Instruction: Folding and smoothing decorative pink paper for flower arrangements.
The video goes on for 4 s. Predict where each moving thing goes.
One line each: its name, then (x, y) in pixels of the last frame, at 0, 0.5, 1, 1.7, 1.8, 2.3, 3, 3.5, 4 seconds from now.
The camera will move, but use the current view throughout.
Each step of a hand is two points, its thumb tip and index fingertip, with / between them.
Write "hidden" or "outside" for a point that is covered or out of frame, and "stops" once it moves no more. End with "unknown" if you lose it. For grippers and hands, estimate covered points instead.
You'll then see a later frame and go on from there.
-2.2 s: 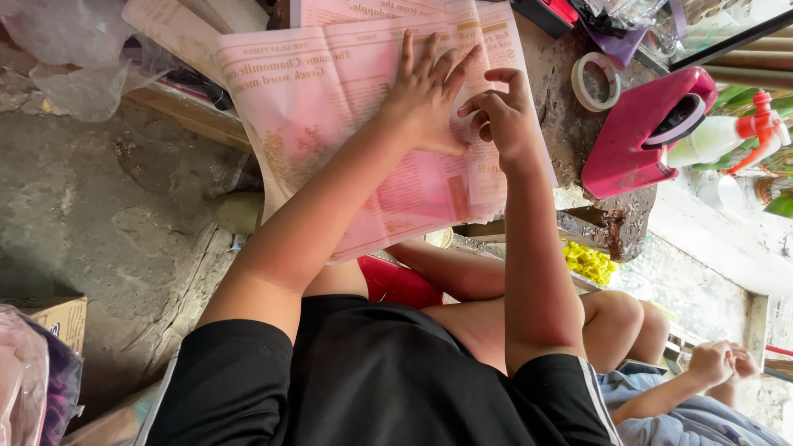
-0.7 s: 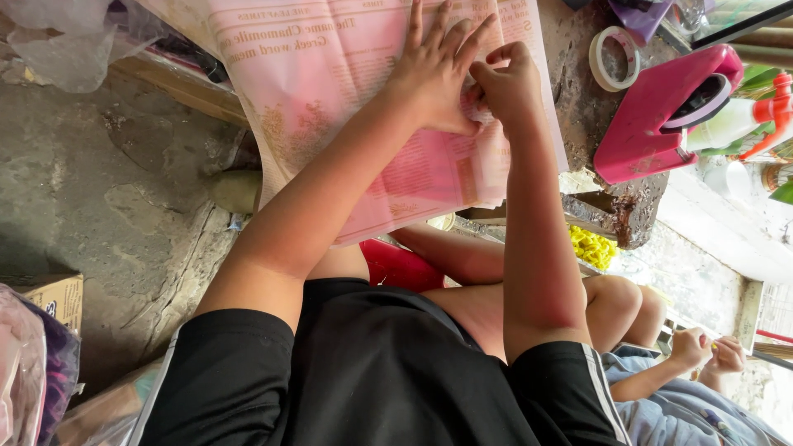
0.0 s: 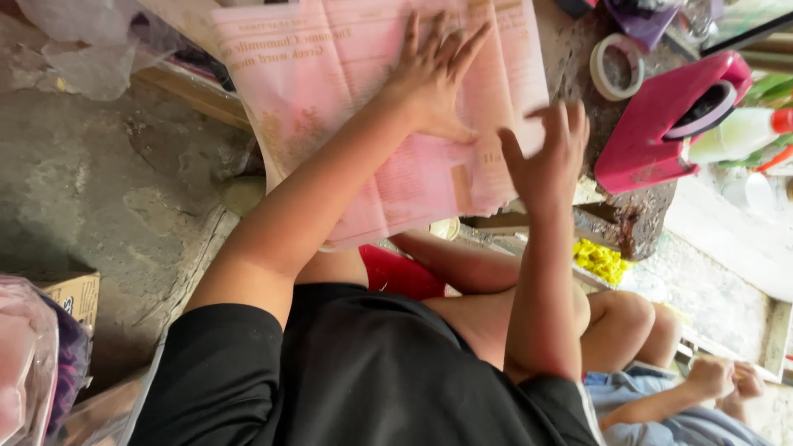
pink printed wrapping paper sheet: (378, 114) (399, 100) (404, 95) (408, 88) (411, 89) (420, 85) (436, 86) (441, 88) (455, 91)
left hand: (482, 148)/(489, 24) (542, 89)/(550, 42) (222, 134)/(226, 131) (230, 98)/(228, 100) (221, 99)/(219, 104) (264, 93)/(259, 105) (279, 83)/(268, 90) (286, 79)/(274, 91) (351, 106)/(367, 81)
right hand: (501, 130)/(531, 122) (442, 211)/(452, 173) (388, 175)/(397, 119) (408, 179)/(420, 118) (410, 179)/(421, 118) (424, 177)/(437, 118) (429, 177)/(444, 119) (435, 171)/(447, 119) (436, 172)/(449, 119)

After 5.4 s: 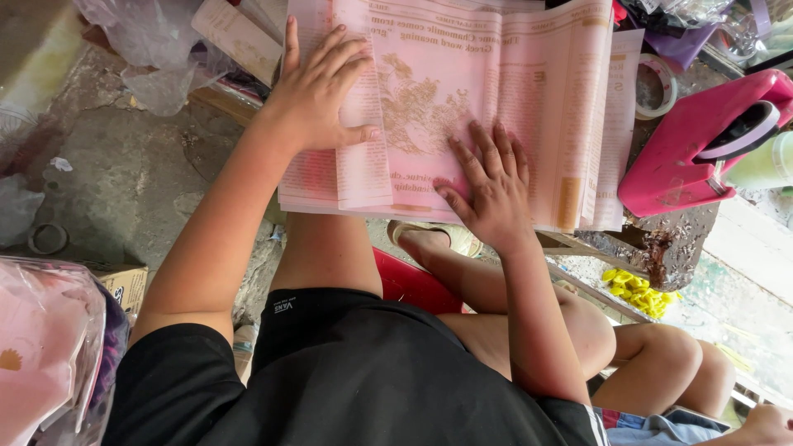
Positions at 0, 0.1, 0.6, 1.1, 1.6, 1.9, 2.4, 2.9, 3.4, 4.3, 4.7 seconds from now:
piece of clear tape: hidden hidden hidden hidden (723, 170) (678, 202) (458, 173) (377, 103) (377, 101) (382, 92) (373, 98)
left hand: (374, 136)/(369, 56) (375, 135)/(368, 57) (379, 137)/(373, 60) (378, 142)/(375, 66) (381, 137)/(373, 67) (378, 139)/(373, 65) (382, 141)/(369, 66) (384, 140)/(371, 68) (381, 142)/(366, 76) (381, 143)/(363, 56) (379, 140)/(364, 53)
right hand: (439, 189)/(452, 138) (439, 189)/(452, 139) (439, 189)/(452, 140) (685, 221)/(732, 190) (733, 167)/(725, 166) (684, 195)/(678, 205) (456, 162)/(496, 102) (396, 80)/(405, 63) (379, 76)/(404, 69) (376, 66)/(399, 101) (360, 76)/(399, 101)

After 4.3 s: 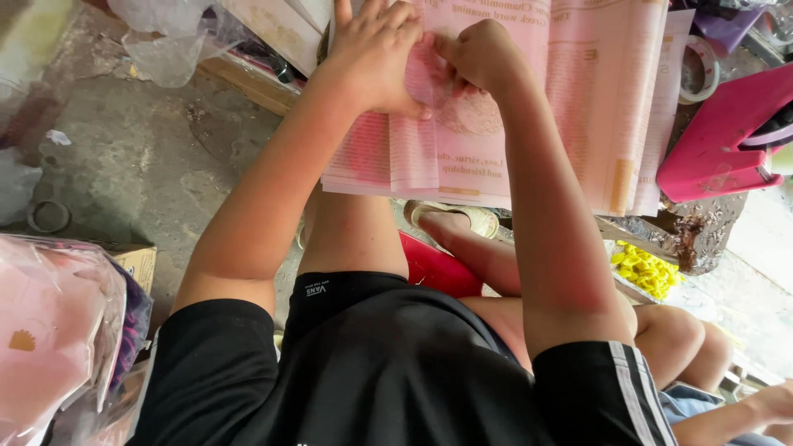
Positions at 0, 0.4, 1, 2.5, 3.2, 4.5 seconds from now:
pink printed wrapping paper sheet: (520, 94) (519, 90) (488, 103) (488, 101) (488, 108) (475, 98)
left hand: (431, 120)/(416, 27) (433, 118)/(419, 23) (365, 105)/(331, 33) (470, 129)/(472, 92) (467, 132)/(456, 131) (489, 147)/(484, 117)
right hand: (430, 39)/(452, 77) (413, 49)/(455, 76) (501, 109)/(509, 122) (494, 172)/(491, 135) (579, 191)/(634, 172) (510, 147)/(518, 123)

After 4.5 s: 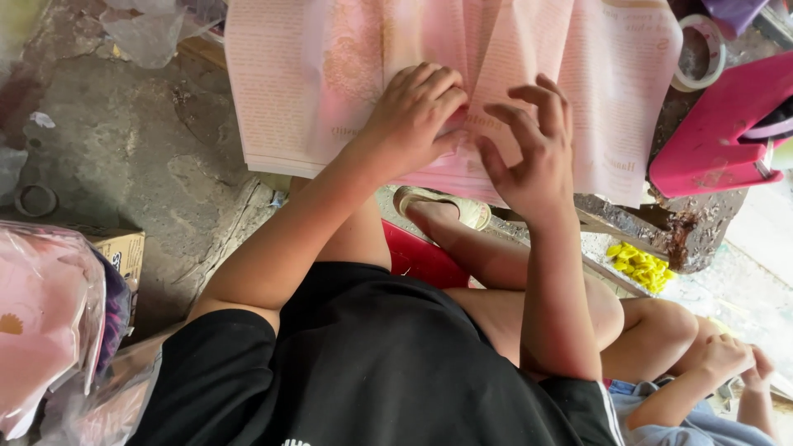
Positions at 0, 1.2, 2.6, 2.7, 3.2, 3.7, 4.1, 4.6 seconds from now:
pink printed wrapping paper sheet: (446, 81) (452, 86) (459, 96) stops
left hand: (465, 134)/(460, 102) (473, 135)/(459, 110) (472, 153)/(460, 112) (461, 152)/(459, 112) (464, 159)/(459, 112) (447, 139)/(461, 113) stops
right hand: (480, 135)/(490, 109) (461, 144)/(474, 95) (469, 116)/(494, 62) (471, 115)/(497, 60) (484, 122)/(507, 64) (477, 130)/(497, 79) (467, 136)/(495, 80) (455, 150)/(495, 79)

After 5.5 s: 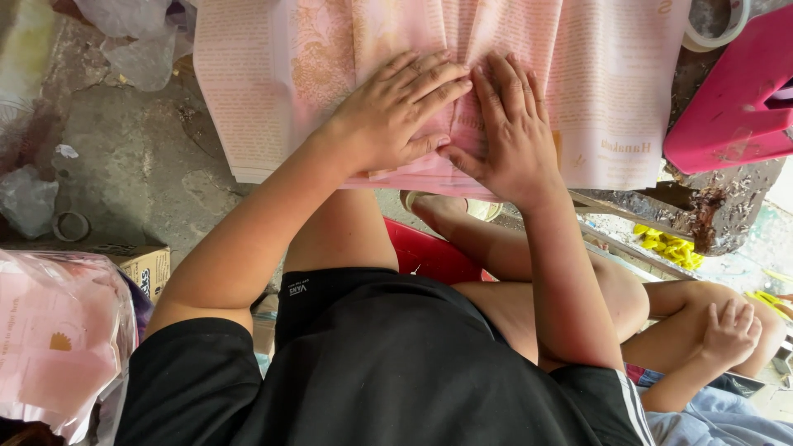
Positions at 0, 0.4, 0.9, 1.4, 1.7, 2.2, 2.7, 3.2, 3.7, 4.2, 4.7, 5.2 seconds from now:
pink printed wrapping paper sheet: (446, 82) (446, 84) (444, 85) (443, 86) (442, 87) (443, 78) (437, 81) (430, 81) stops
piece of clear tape: hidden hidden hidden hidden hidden hidden outside (758, 162) (640, 166) (447, 148) (452, 140) (448, 138)
left hand: (451, 139)/(470, 83) (451, 136)/(466, 87) (451, 138)/(465, 87) (454, 139)/(466, 88) (450, 137)/(464, 89) (461, 146)/(465, 85) (455, 149)/(462, 85) (450, 154)/(457, 82) stops
right hand: (439, 148)/(475, 68) (438, 148)/(475, 69) (438, 151)/(475, 73) (437, 155)/(474, 74) (437, 153)/(475, 74) (736, 130)/(740, 99) outside (768, 164)/(764, 167) (646, 177)/(637, 177) (466, 135)/(480, 122) (461, 124)/(484, 130) (456, 121)/(480, 133)

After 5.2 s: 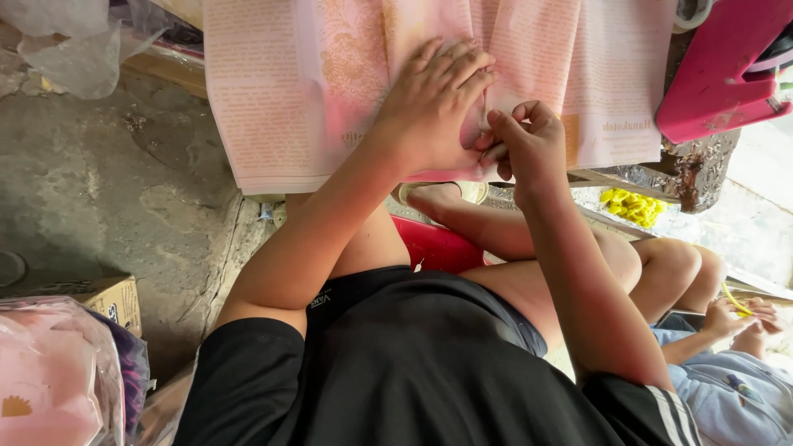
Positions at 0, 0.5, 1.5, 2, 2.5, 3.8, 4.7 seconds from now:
pink printed wrapping paper sheet: (458, 74) (459, 79) (472, 70) (472, 59) (474, 54) (484, 74) (473, 76)
piece of clear tape: hidden hidden hidden (771, 88) (670, 144) (520, 151) (495, 135)
left hand: (487, 149)/(492, 76) (488, 157)/(495, 73) (494, 115)/(496, 76) (492, 130)/(493, 76) (491, 129)/(494, 76) (489, 128)/(472, 126) (479, 142)/(454, 149)
right hand: (492, 112)/(518, 122) (482, 113)/(513, 126) (721, 116)/(734, 132) (791, 74)/(767, 85) (678, 148)/(674, 158) (530, 156)/(517, 167) (513, 149)/(489, 107)

